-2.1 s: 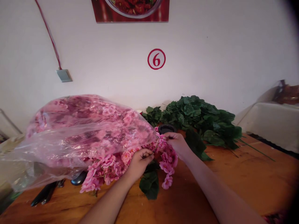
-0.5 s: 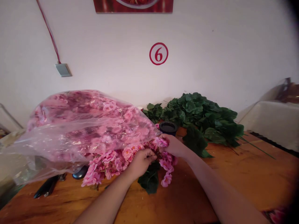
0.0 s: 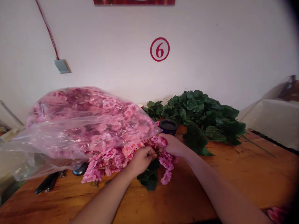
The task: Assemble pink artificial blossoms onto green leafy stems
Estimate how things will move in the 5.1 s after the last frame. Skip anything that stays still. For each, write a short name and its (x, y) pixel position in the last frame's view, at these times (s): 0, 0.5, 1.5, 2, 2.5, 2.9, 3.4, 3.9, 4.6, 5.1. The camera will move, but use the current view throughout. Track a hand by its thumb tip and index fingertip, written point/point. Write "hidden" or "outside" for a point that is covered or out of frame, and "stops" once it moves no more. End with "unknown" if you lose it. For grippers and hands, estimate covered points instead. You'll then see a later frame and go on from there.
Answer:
leafy stem with pink blossoms: (155, 165) (157, 167) (159, 170) (158, 176) (159, 174) (159, 174) (159, 174) (159, 174) (159, 169) (158, 169)
pink blossom sprig: (160, 141) (166, 145) (168, 128) (159, 161) (153, 152) (149, 153) (151, 153) (150, 155) (178, 124) (176, 125)
left hand: (156, 155)/(155, 158) (156, 156)/(157, 156) (158, 159)/(158, 160) (159, 162)/(159, 160) (156, 153)/(161, 153) (157, 155)/(160, 154) (154, 152)/(159, 152) (155, 155)/(158, 160) (157, 154)/(151, 142) (158, 156)/(155, 145)
right hand: (162, 149)/(159, 144) (171, 158)/(166, 147) (172, 125)/(169, 128) (161, 152)/(160, 156) (157, 139)/(155, 142) (147, 159)/(148, 151) (154, 157)/(150, 154) (156, 155)/(156, 162) (180, 122)/(178, 124) (179, 123)/(177, 124)

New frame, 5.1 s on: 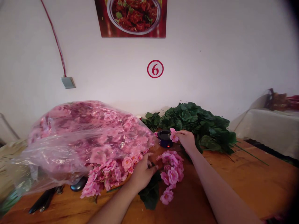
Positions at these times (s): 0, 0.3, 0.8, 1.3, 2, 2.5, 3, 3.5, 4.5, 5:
pink blossom sprig: (174, 135) (173, 136) (172, 136) (175, 133) (177, 137) (162, 150) (161, 152) (161, 153) (161, 154) (159, 157)
left hand: (157, 166)/(154, 155) (158, 167)/(155, 157) (158, 167)/(155, 157) (157, 171)/(156, 165) (153, 169)/(154, 169) (151, 169)/(150, 168) (152, 168)/(150, 167) (151, 169)/(150, 167) (152, 169)/(151, 167) (152, 170)/(151, 169)
right hand: (176, 133)/(174, 134) (175, 134)/(173, 136) (174, 134)/(172, 139) (177, 132)/(176, 132) (178, 135)/(179, 137) (162, 149)/(162, 148) (161, 151)/(162, 150) (161, 152)/(162, 153) (161, 168)/(157, 157) (159, 165)/(164, 163)

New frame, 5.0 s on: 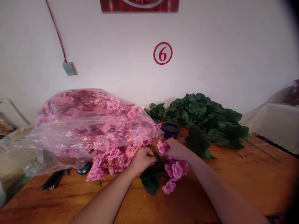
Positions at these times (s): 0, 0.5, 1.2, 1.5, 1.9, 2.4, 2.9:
pink blossom sprig: (163, 147) (163, 147) (162, 149) (162, 146) (162, 151) (160, 154) (159, 154)

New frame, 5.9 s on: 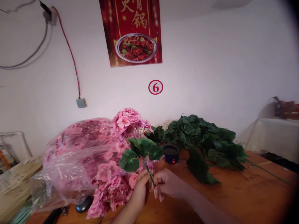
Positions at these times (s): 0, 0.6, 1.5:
leafy stem with pink blossoms: (137, 144) outside hidden
left hand: (152, 173)/(153, 177) (160, 176)/(160, 186) (164, 181)/(161, 192)
right hand: (154, 192)/(154, 192) (205, 149)/(201, 140) (197, 155)/(194, 148)

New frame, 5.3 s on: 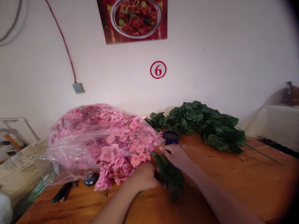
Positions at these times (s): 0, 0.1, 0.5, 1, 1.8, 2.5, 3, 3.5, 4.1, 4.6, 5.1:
green leafy stem: (169, 175) (169, 175) (170, 185) (165, 190) (168, 195) stops
pink blossom sprig: hidden hidden (148, 147) (148, 148) (151, 142) (155, 144) (156, 141) (154, 142) (148, 153) (147, 154) (149, 158)
left hand: (161, 182)/(162, 177) (158, 181)/(161, 176) (145, 156)/(142, 147) (143, 153)/(143, 153) (155, 155)/(158, 154) (154, 160)/(159, 160) (156, 164)/(155, 164) (154, 157)/(157, 155) (157, 156)/(156, 149) (151, 153)/(150, 156) (154, 155)/(154, 157)
right hand: (162, 148)/(169, 157) (162, 147)/(170, 156) (158, 153)/(164, 162) (154, 157)/(154, 163) (156, 148)/(154, 146) (160, 149)/(157, 144) (161, 147)/(156, 144) (158, 155)/(152, 150) (155, 170)/(147, 168) (156, 156)/(155, 147) (156, 154)/(154, 154)

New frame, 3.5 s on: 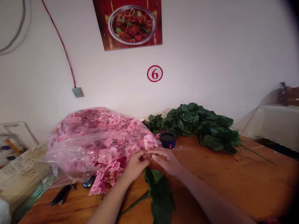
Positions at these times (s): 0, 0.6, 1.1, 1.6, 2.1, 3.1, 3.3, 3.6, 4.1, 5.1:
pink blossom sprig: (149, 144) (144, 155) (143, 156) (145, 160) (146, 163) (149, 165) (149, 164) (146, 162) (151, 153) (170, 137)
left hand: (150, 159)/(153, 157) (152, 158)/(152, 151) (146, 155)/(146, 158) (150, 157)/(150, 159) (152, 160)/(153, 164) (150, 163)/(154, 160) (150, 162)/(155, 160) (148, 161)/(153, 163) (148, 159)/(148, 155) (154, 178)/(159, 177)
right hand: (153, 157)/(148, 152) (150, 171)/(143, 169) (152, 158)/(151, 149) (152, 156)/(150, 156) (154, 159)/(146, 158) (151, 162)/(148, 157) (150, 161)/(149, 164) (145, 167)/(145, 167) (156, 153)/(155, 156) (173, 138)/(172, 137)

